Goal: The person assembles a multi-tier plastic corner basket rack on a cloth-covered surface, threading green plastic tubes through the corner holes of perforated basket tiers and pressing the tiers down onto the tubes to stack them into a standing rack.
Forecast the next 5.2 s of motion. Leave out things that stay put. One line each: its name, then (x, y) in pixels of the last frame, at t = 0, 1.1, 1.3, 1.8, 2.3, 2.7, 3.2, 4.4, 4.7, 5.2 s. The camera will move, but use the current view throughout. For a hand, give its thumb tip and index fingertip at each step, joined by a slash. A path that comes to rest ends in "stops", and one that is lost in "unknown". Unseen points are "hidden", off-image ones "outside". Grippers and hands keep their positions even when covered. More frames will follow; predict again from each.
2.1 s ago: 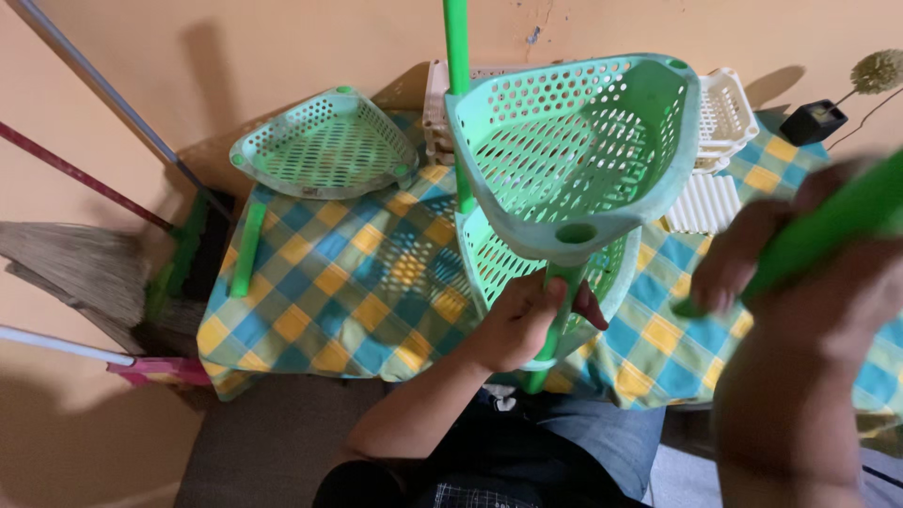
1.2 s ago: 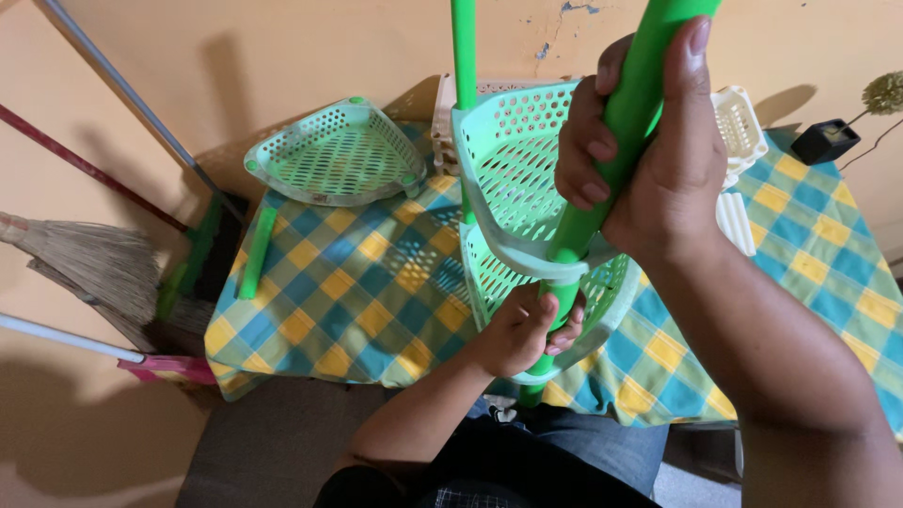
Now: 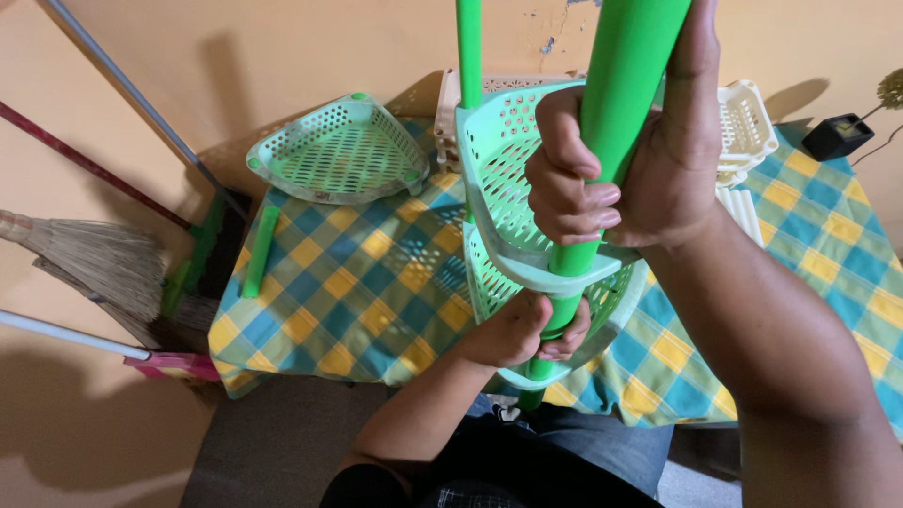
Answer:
green plastic tube: (610, 120) (602, 135) (605, 137) (621, 128) (629, 130) (618, 141) (625, 157) (581, 160) (565, 150) (549, 155)
green tiered corner basket rack: (519, 205) (519, 210) (519, 212) (526, 211) (527, 213) (525, 214) (526, 218) (508, 233) (500, 232) (494, 230)
left hand: (541, 301)/(564, 340) (530, 295)/(556, 338) (530, 305)/(554, 343) (530, 306)/(553, 347) (537, 306)/(557, 346) (536, 316)/(557, 347) (536, 322)/(567, 348) (503, 316)/(526, 352) (493, 307)/(525, 335) (491, 294)/(524, 321)
right hand: (716, 10)/(613, 177) (708, 45)/(599, 188) (712, 63)/(600, 200) outside/(614, 127) outside/(635, 133) outside/(621, 149) (700, 7)/(632, 156) (630, 31)/(566, 171) (597, 29)/(546, 161) (570, 37)/(530, 167)

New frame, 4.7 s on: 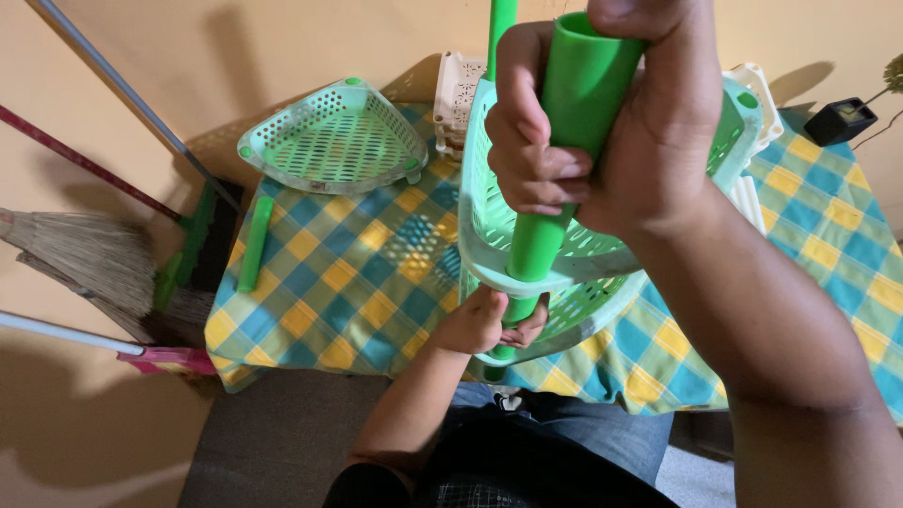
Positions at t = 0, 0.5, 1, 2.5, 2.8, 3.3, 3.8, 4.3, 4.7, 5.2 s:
green plastic tube: (576, 130) (558, 134) (557, 140) (500, 239) stops
green plastic tube: (255, 244) (255, 244) (255, 244) (255, 244) (255, 244) (255, 244) (255, 244) (268, 227) (270, 232) (322, 308)
green tiered corner basket rack: (501, 219) (495, 217) (500, 230) (599, 199) stops
left hand: (496, 295)/(527, 323) (493, 282)/(526, 309) (500, 298)/(531, 322) (497, 311)/(500, 288) (417, 320)/(415, 301) (331, 312)/(329, 305) (316, 280)/(288, 273) (304, 275)/(293, 269) (297, 298)/(327, 300) (389, 366)/(394, 352)
right hand: outside/(558, 142) (587, 4)/(540, 148) (581, 32)/(550, 161) (611, 270)/(616, 243) (498, 330)/(495, 302) (349, 314)/(344, 289) (327, 269)/(319, 250) (323, 231)/(311, 235) (324, 192)/(283, 210) (376, 293)/(380, 314)

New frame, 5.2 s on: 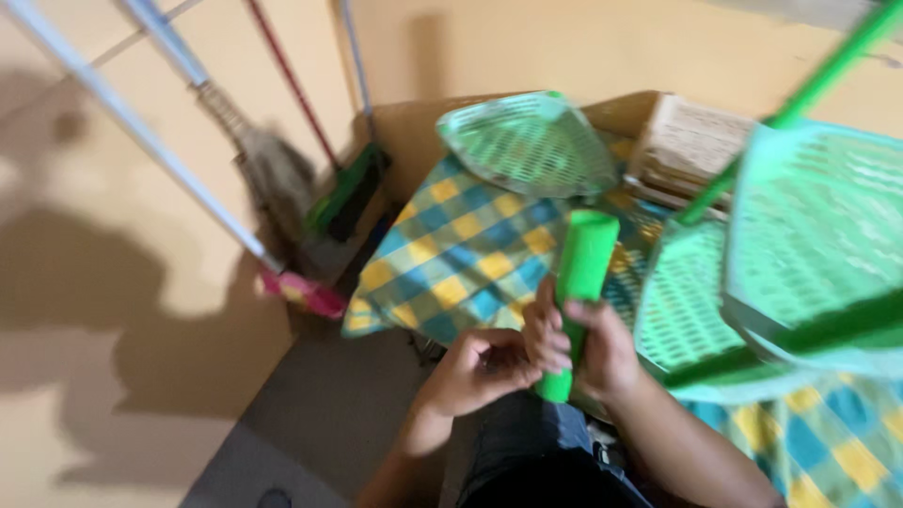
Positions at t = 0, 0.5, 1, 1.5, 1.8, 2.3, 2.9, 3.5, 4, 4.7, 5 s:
green plastic tube: (576, 299) (849, 452) outside outside outside outside outside outside outside outside outside
green tiered corner basket rack: (797, 261) (797, 261) (703, 250) (669, 247) (653, 255) (629, 263) (703, 281) (778, 270) (763, 275) (744, 269) (728, 252)
left hand: (535, 375)/(538, 362) (660, 485)/(667, 454) (759, 394)/(753, 345) (738, 340)/(730, 309) (704, 338)/(694, 304) (589, 341)/(574, 290) (572, 297)/(611, 300) (825, 500)/(860, 422) (802, 493)/(839, 425) (819, 487)/(834, 462) (860, 459)/(856, 462)
right hand: (575, 301)/(561, 322) (770, 448)/(751, 458) (888, 410)/(869, 428) outside/(885, 417) (876, 338)/(874, 327) (859, 366)/(899, 321) outside (861, 427)/outside (830, 415)/outside outside outside

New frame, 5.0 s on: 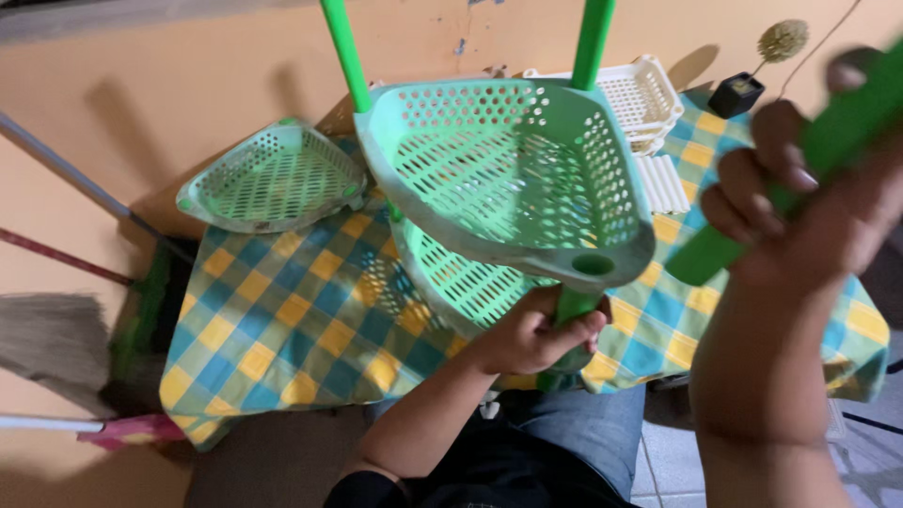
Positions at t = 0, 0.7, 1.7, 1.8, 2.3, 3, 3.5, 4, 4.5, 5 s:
green plastic tube: (804, 167) (681, 85) (638, 84) (639, 83) (632, 81) (639, 85) (642, 86) (635, 93) (637, 102) (644, 105)
left hand: (600, 322)/(607, 322) (583, 284)/(592, 307) (530, 248)/(575, 315) (531, 250)/(574, 315) (529, 244)/(573, 314) (527, 244)/(573, 317) (527, 245)/(572, 317) (530, 254)/(574, 324) stops
right hand: outside/(828, 116) outside/(682, 82) outside/(612, 95) outside/(614, 96) outside/(601, 108) (705, 27)/(601, 133) outside/(617, 73) outside/(641, 100) outside/(642, 110) outside/(648, 115)

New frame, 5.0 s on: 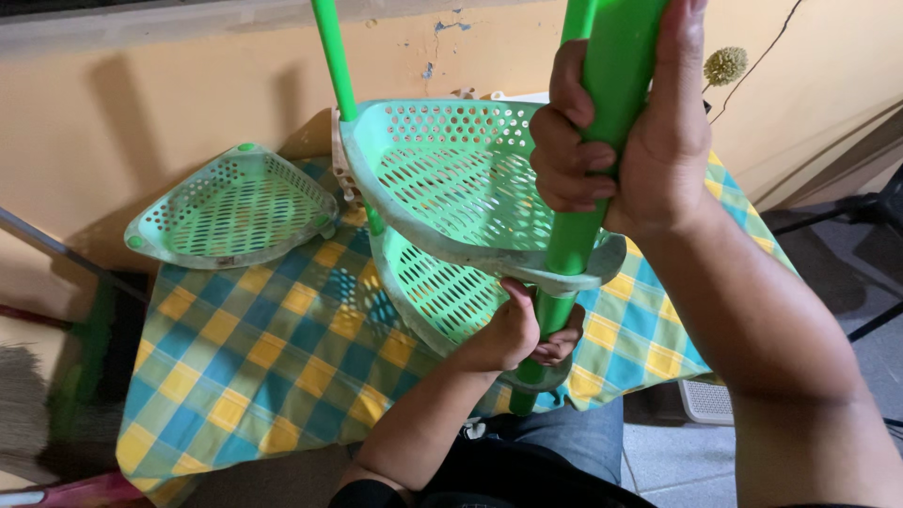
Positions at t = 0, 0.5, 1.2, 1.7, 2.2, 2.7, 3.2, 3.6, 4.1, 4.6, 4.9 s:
green plastic tube: (604, 124) (593, 133) (574, 139) (577, 153) (617, 172) (713, 198) (601, 141) (562, 116) (592, 88) (666, 88) (666, 88)
green tiered corner basket rack: (470, 206) (464, 205) (459, 196) (460, 195) (466, 204) (465, 208) (377, 216) (397, 180) (438, 135) (581, 158) (581, 158)
left hand: (499, 274)/(547, 341) (494, 269)/(541, 336) (486, 264)/(527, 328) (493, 262)/(530, 328) (519, 283)/(560, 335) (558, 313)/(587, 343) (525, 268)/(552, 269) (512, 238)/(538, 238) (550, 200)/(561, 213) (576, 247)/(554, 226) (523, 269)/(500, 257)
right hand: (714, 6)/(608, 134) (699, 20)/(597, 143) (668, 20)/(563, 136) (681, 45)/(567, 146) (732, 78)/(611, 188) (871, 148)/(675, 242) (702, 68)/(586, 176) (625, 37)/(550, 134) (611, 72)/(570, 102) (645, 202)/(655, 189) (598, 274)/(600, 261)

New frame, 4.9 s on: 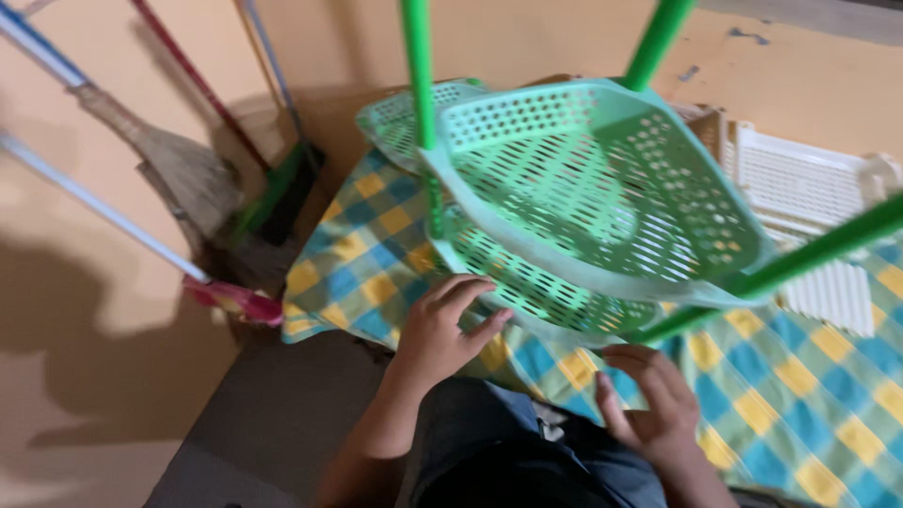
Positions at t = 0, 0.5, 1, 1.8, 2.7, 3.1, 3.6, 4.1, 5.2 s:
green perforated corner basket with capped corners: (402, 119) (402, 119) (402, 119) (434, 124) (217, 161) (134, 240) (173, 196) hidden hidden
left hand: (508, 316)/(492, 288) (401, 294)/(385, 275) (398, 253)/(392, 232) (463, 194)/(463, 187) (288, 286)/(286, 266) (207, 379)/(206, 357) (279, 396)/(267, 374) (399, 225)/(413, 204) outside
right hand: (602, 373)/(614, 359) (440, 328)/(442, 294) (414, 244)/(428, 210) (426, 263)/(447, 224) (384, 213)/(369, 211) (333, 301)/(323, 290) (452, 360)/(431, 314) (633, 284)/(609, 228) (897, 35)/outside

